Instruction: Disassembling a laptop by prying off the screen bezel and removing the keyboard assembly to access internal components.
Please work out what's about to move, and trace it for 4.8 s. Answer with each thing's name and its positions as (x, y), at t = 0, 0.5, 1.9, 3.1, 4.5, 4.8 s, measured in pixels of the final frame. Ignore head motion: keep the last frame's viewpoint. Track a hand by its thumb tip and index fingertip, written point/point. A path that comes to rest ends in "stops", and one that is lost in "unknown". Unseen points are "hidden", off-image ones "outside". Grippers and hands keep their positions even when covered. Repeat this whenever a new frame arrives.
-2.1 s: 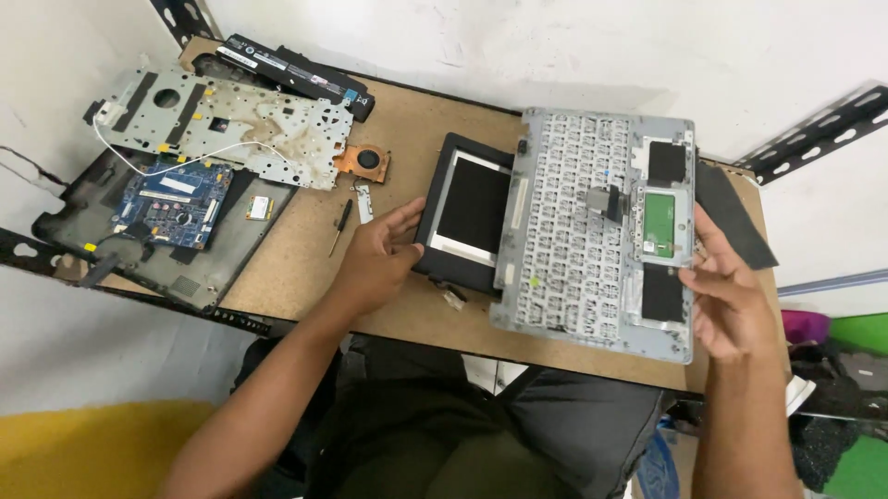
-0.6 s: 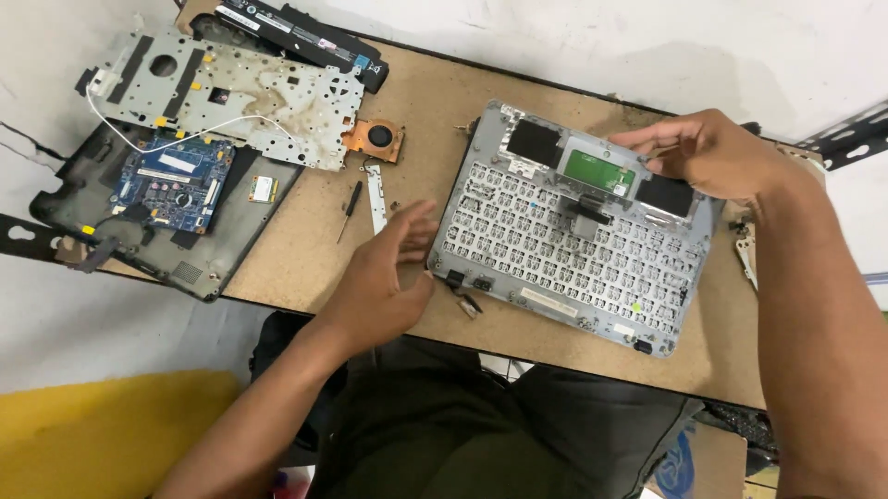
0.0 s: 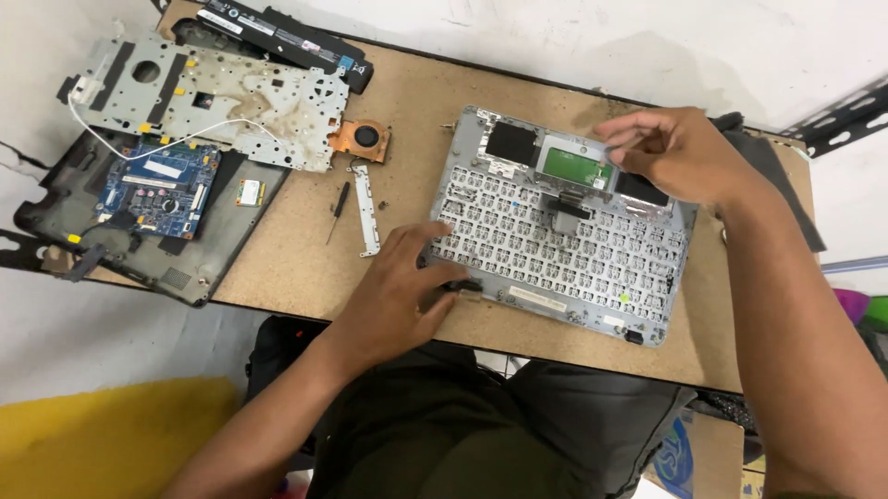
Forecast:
silver laptop keyboard assembly: (559, 229) (577, 233) (565, 260) (572, 263) (750, 214) (714, 238)
left hand: (459, 297)/(464, 276) (453, 292)/(463, 281) (463, 319)/(463, 313) (463, 320)/(449, 307) (433, 344)/(423, 337) (408, 359)/(423, 328)
right hand: (616, 160)/(594, 141) (609, 166)/(597, 148) (596, 186)/(579, 166) (613, 163)/(605, 172) (849, 156)/(847, 166) (801, 173)/(793, 181)

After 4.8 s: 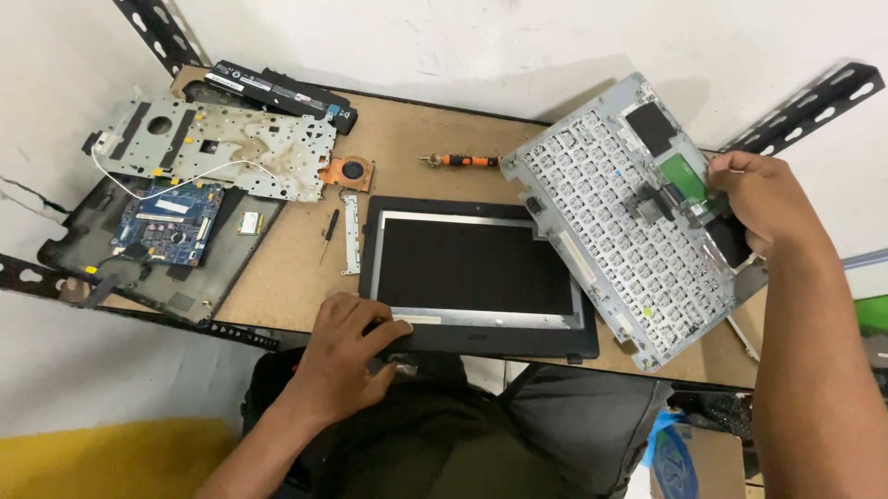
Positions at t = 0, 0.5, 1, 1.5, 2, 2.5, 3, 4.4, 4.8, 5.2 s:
silver laptop keyboard assembly: (631, 222) (683, 252) (709, 300) (543, 312) (513, 297) (543, 317) (623, 250) stops
laptop LCD screen panel: (476, 270) (484, 233) (489, 141) (487, 113) (493, 164) (496, 210) (521, 244) (510, 243) stops
black plastic screen bezel: (477, 340) (498, 282) (504, 160) (502, 127) (522, 199) (524, 270) (534, 313) (505, 313) stops
left hand: (394, 364)/(406, 331) (398, 277)/(407, 259) (386, 192)/(390, 183) (365, 178)/(365, 181) (377, 219)/(382, 224) (398, 276)/(408, 274) (429, 300)/(437, 295) (461, 321)/(452, 289) (456, 320)/(448, 287) (454, 326)/(447, 291)
right hand: (721, 175)/(714, 182) (776, 194)/(764, 207) (732, 226)/(729, 238) (586, 232)/(576, 244) (543, 211)/(542, 199) (587, 187)/(582, 178) (648, 170)/(626, 185) (542, 347)/(551, 306) (544, 349)/(555, 322) (543, 349)/(558, 323)

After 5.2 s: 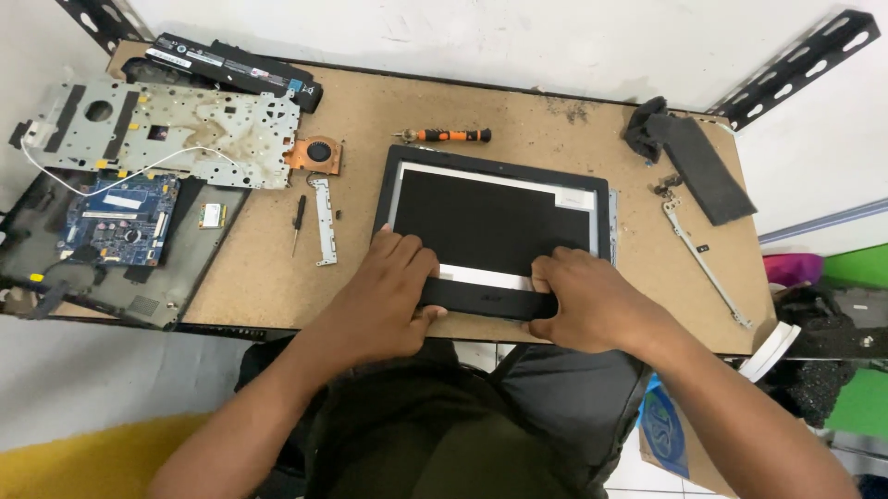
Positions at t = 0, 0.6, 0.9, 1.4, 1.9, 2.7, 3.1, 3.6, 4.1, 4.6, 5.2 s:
black plastic screen bezel: (488, 301) (486, 299) (478, 297) (467, 295) (469, 300) (478, 300) (499, 302) stops
left hand: (441, 313)/(432, 277) (437, 314)/(433, 275) (439, 316)/(437, 276) (438, 316)/(439, 265) (456, 324)/(437, 280) (455, 321)/(423, 284) (459, 318)/(420, 285) (445, 324)/(419, 283) stops
right hand: (534, 332)/(549, 304) (526, 328)/(524, 291) (480, 323)/(493, 284) (475, 325)/(499, 295) (475, 327)/(499, 305) (486, 326)/(490, 292) (595, 365)/(581, 306) (607, 359)/(591, 315) (608, 354)/(589, 320) stops

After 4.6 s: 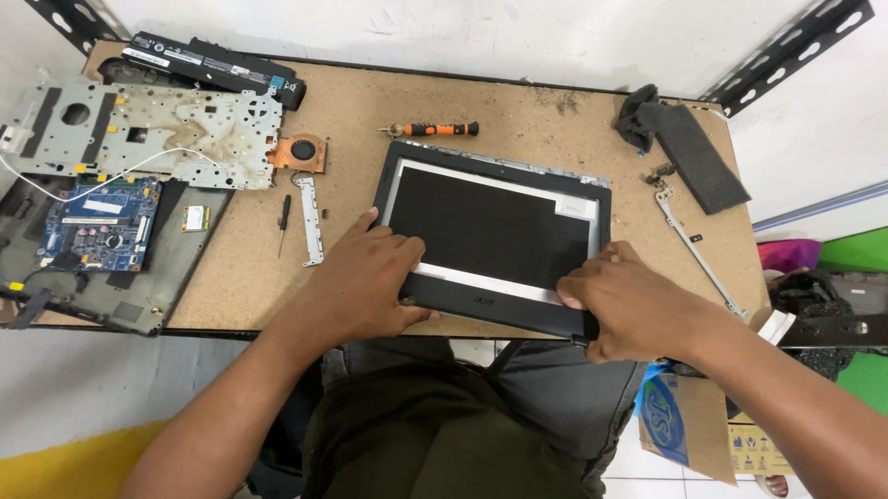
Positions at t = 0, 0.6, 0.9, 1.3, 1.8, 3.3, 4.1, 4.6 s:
black plastic screen bezel: (484, 304) (486, 302) (486, 298) (491, 297) (494, 300) (501, 299) (501, 299) (507, 294)
left hand: (431, 321)/(409, 275) (431, 319)/(419, 269) (431, 321)/(420, 270) (440, 316)/(420, 277) (438, 324)/(419, 280) (441, 322)/(433, 276) stops
right hand: (597, 350)/(584, 319) (596, 346)/(580, 315) (599, 342)/(584, 315) (570, 358)/(568, 293) (589, 246)/(600, 199) (591, 188)/(591, 186) (591, 197)/(573, 168) (570, 197)/(549, 161)

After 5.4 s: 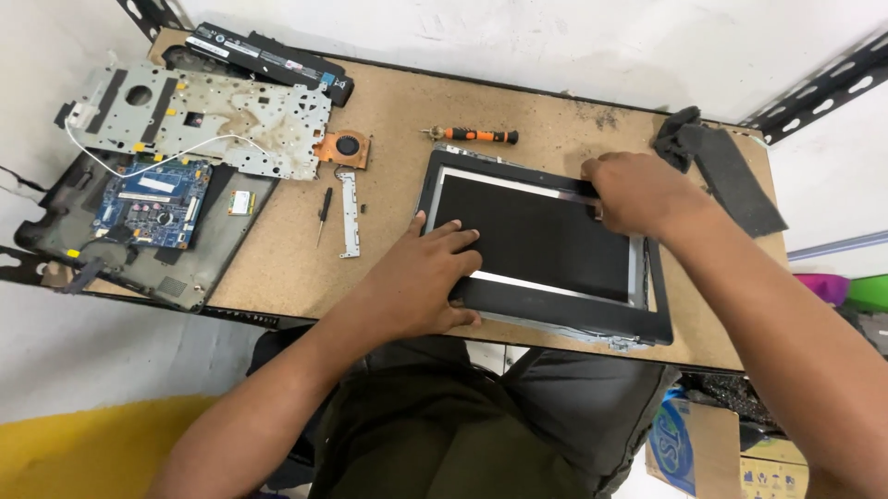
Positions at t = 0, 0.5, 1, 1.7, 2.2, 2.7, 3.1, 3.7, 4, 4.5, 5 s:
right hand: (602, 208)/(599, 186) (585, 203)/(576, 180) (588, 208)/(589, 192) (569, 198)/(555, 174) (521, 183)/(515, 169) (527, 194)/(516, 171) (483, 180)/(484, 153) (479, 175)/(463, 160) (483, 174)/(467, 162) (468, 173)/(435, 155) (454, 169)/(441, 168)

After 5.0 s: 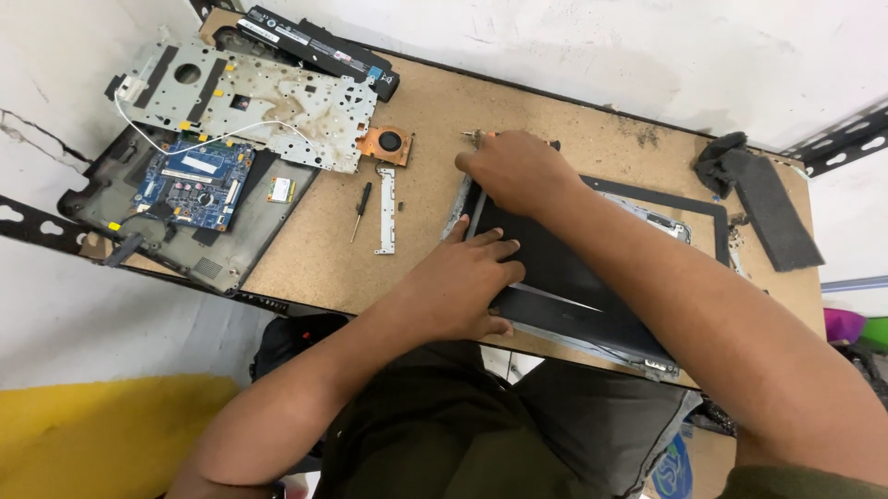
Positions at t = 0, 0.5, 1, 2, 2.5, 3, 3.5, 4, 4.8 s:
black plastic screen bezel: (576, 320) (574, 320) (572, 322) (551, 313) (635, 324) (644, 327) (572, 311) (612, 289) (501, 192)
long metal hinge bracket: (735, 249) (735, 249) (735, 249) (735, 249) (735, 249) (735, 249) (735, 249) (751, 275) (783, 272)
left hand: (504, 331)/(520, 274) (506, 332)/(520, 274) (505, 333)/(519, 274) (524, 328)/(524, 271) (517, 328)/(520, 268) (523, 329)/(524, 268) (544, 349)/(506, 279) (542, 302)/(493, 268) (438, 214)/(398, 202)
right hand: (493, 174)/(480, 172) (491, 178)/(459, 173) (487, 188)/(479, 191) (461, 192)/(476, 164) (458, 190)/(476, 159) (468, 176)/(482, 161) (542, 180)/(558, 183) (742, 290)/(755, 283) (801, 302)/(794, 268)

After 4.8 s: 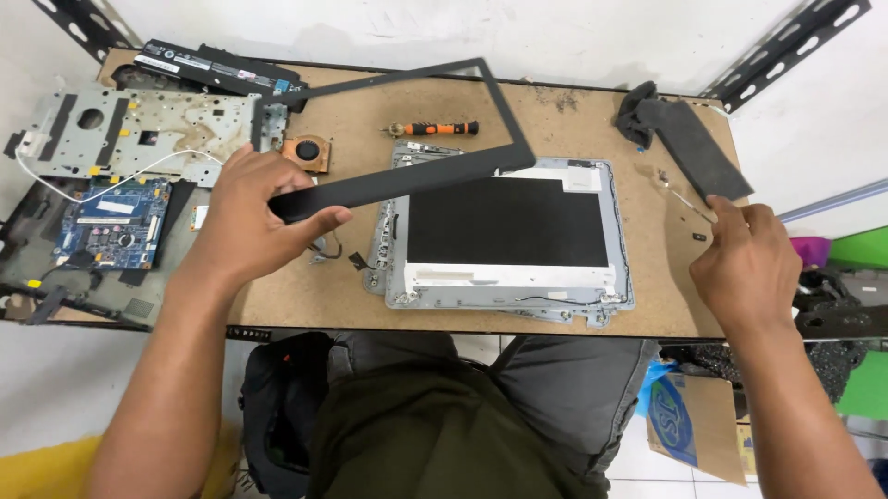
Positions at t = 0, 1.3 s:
black plastic screen bezel: (405, 180) (393, 197)
long metal hinge bracket: (694, 208) (643, 203)
left hand: (344, 213)/(305, 208) (339, 222)/(319, 192)
right hand: (727, 234)/(715, 203) (641, 234)/(644, 217)

